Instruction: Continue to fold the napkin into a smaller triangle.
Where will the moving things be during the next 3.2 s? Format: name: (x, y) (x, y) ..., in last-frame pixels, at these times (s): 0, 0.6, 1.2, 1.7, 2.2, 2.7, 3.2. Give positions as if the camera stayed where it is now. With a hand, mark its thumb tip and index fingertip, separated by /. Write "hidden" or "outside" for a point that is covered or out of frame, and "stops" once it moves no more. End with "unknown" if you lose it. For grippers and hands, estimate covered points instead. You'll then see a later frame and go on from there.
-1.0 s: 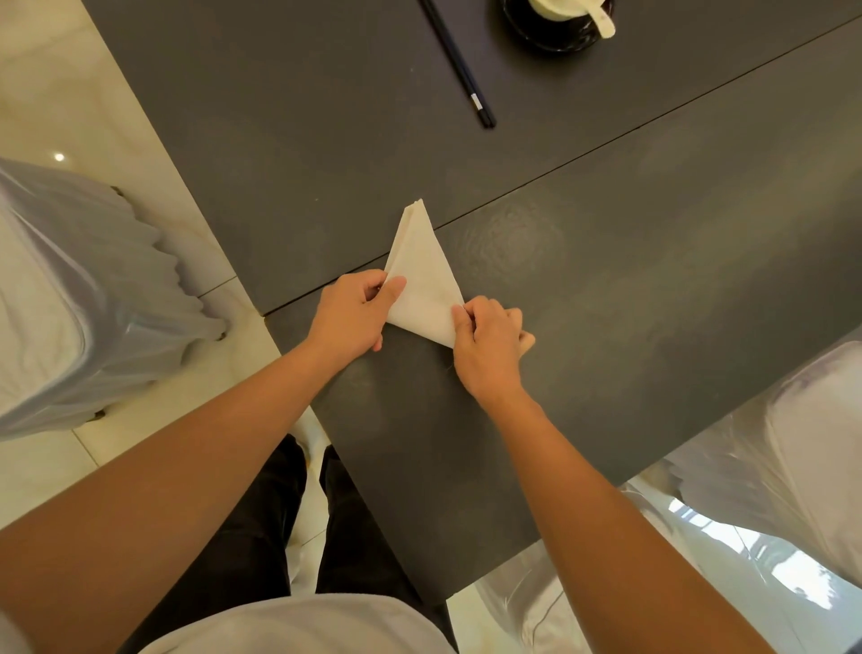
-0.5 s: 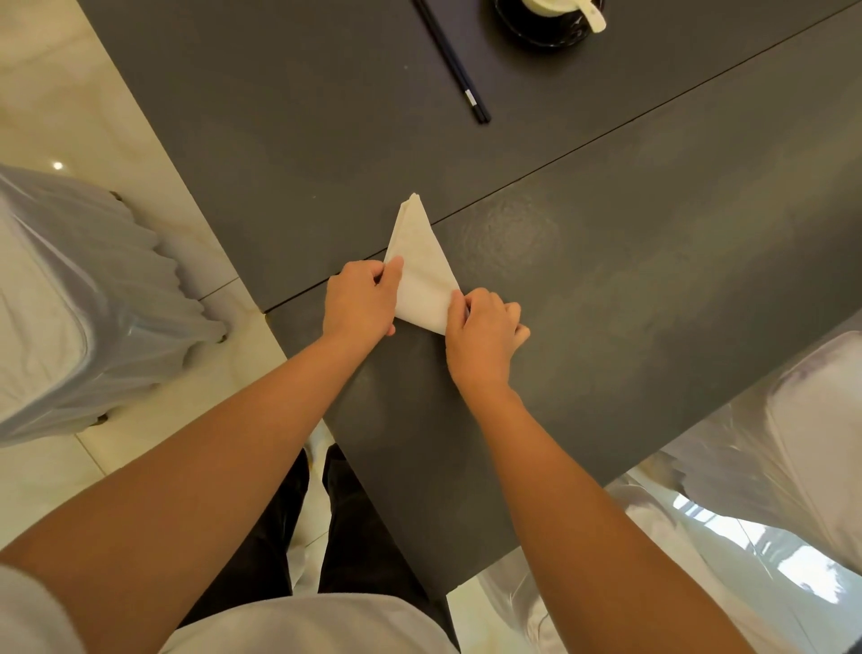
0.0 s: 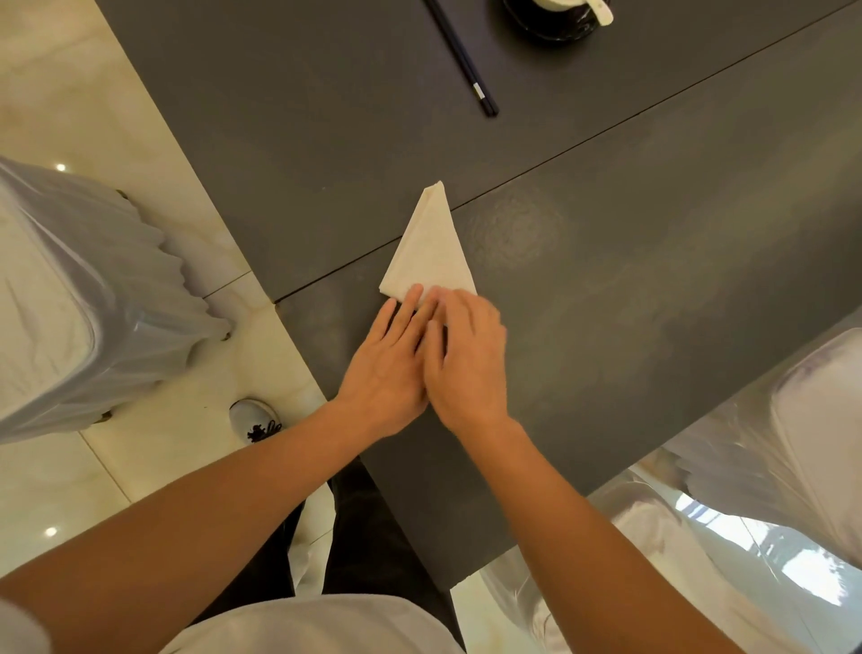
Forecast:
white folded napkin: (431, 260) (437, 267) (450, 272) (439, 274) (452, 327) (328, 151) (305, 78)
left hand: (441, 364)/(442, 302) (426, 326)/(404, 272) (458, 244)/(437, 188) (426, 284)/(397, 266) (438, 318)/(438, 304) (313, 107)/(324, 111) (286, 27)/(296, 32)
right hand: (436, 320)/(446, 292) (419, 375)/(459, 327) (447, 383)/(470, 320) (467, 329)/(493, 292) (443, 347)/(525, 266) (385, 219)/(375, 221) (354, 135)/(350, 145)

